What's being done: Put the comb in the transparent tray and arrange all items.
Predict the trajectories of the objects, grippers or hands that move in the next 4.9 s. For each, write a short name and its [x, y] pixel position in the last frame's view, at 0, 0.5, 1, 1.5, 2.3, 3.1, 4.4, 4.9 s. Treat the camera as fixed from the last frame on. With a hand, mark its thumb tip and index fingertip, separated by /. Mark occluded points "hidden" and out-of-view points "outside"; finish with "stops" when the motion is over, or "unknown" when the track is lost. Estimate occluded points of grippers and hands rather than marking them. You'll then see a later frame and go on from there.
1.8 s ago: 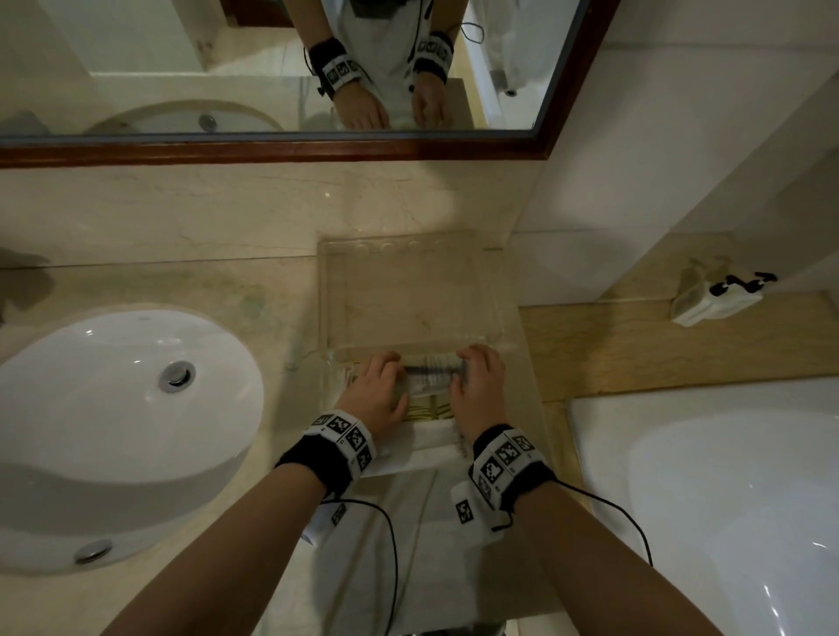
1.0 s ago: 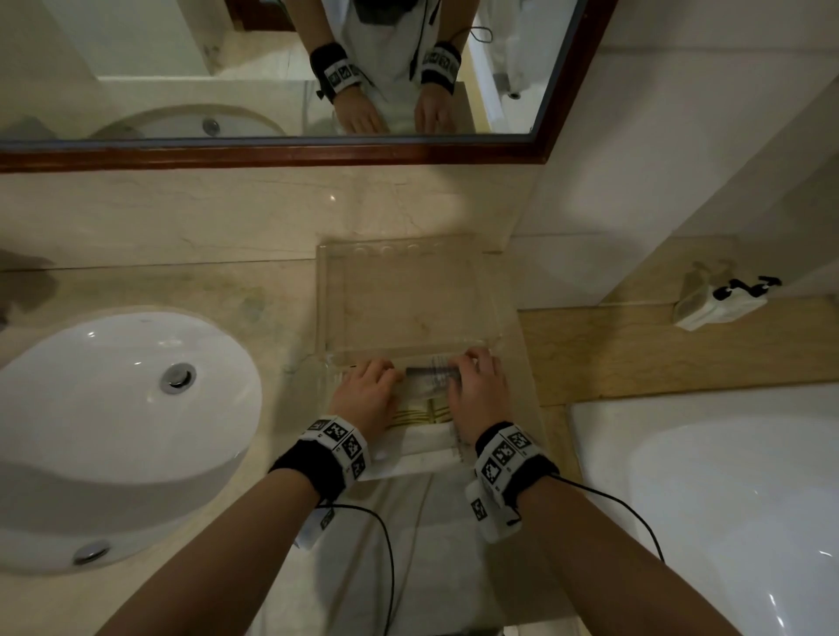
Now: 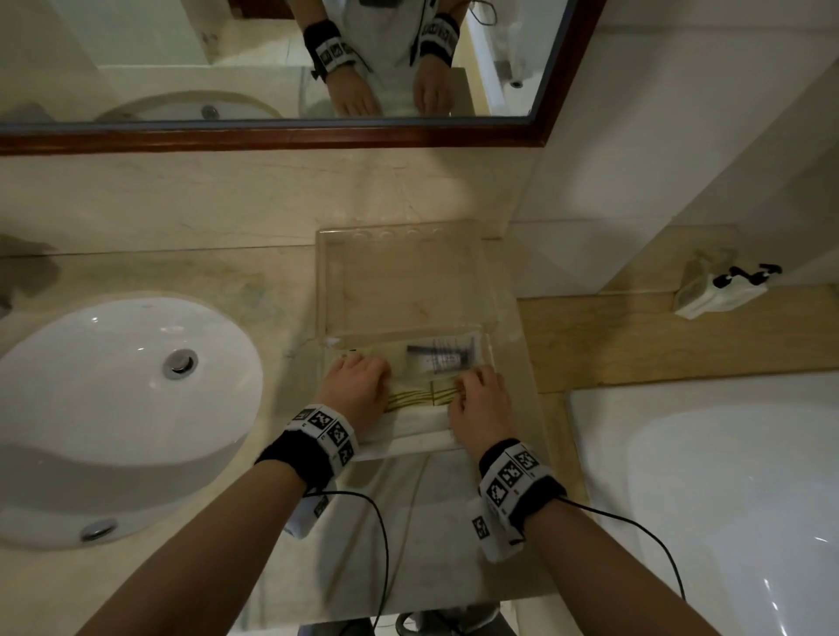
long white amenity packet: [414, 421] [414, 421] [414, 421] [414, 421] [417, 421] [417, 417] [423, 395] [420, 396]
left hand: [384, 376]/[386, 373] [373, 401]/[363, 360] [376, 401]/[364, 359] [368, 383]/[362, 360] [376, 428]/[376, 417] [373, 416]/[364, 414] [392, 410]/[381, 412] [377, 461]/[365, 441]
right hand: [460, 393]/[457, 386] [443, 373]/[437, 353] [437, 365]/[428, 347] [437, 370]/[425, 353] [463, 415]/[455, 408] [469, 402]/[467, 399] [457, 393]/[457, 391] [459, 452]/[458, 431]

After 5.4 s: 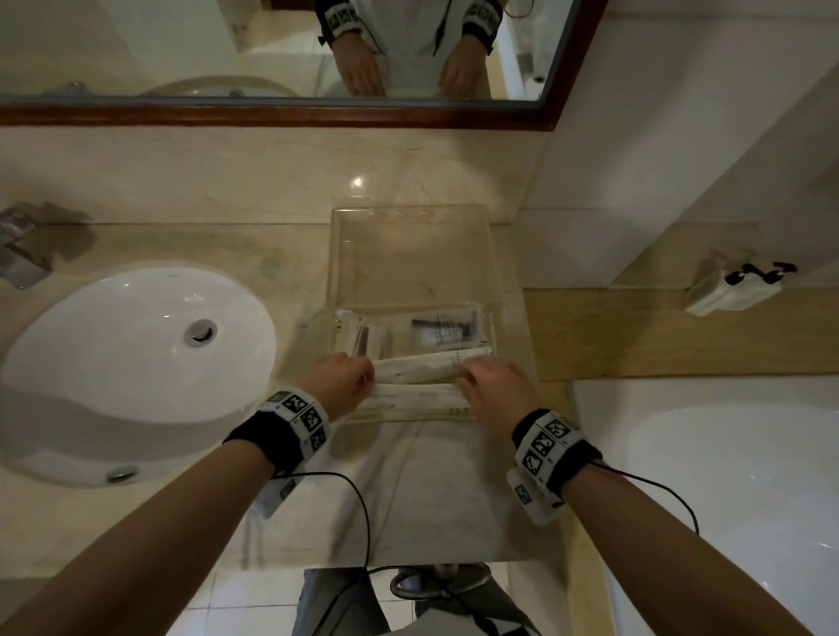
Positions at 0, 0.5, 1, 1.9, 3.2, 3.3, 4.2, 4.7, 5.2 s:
transparent plastic tray: [413, 366] [413, 366] [413, 366] [413, 366] [413, 366] [413, 366] [415, 348] [413, 315] [414, 303]
left hand: [372, 377]/[367, 376] [373, 390]/[371, 387] [380, 391]/[379, 384] [394, 366]/[378, 332] [340, 347]/[338, 361] [313, 353]/[318, 357] [335, 362]/[332, 376] [335, 328]/[334, 344] [339, 316]/[343, 340]
right hand: [458, 379]/[460, 378] [459, 390]/[462, 390] [462, 386]/[455, 367] [431, 360]/[438, 326] [495, 357]/[506, 343] [495, 368]/[500, 367] [493, 362]/[502, 374] [486, 331]/[493, 338] [482, 323]/[485, 346]

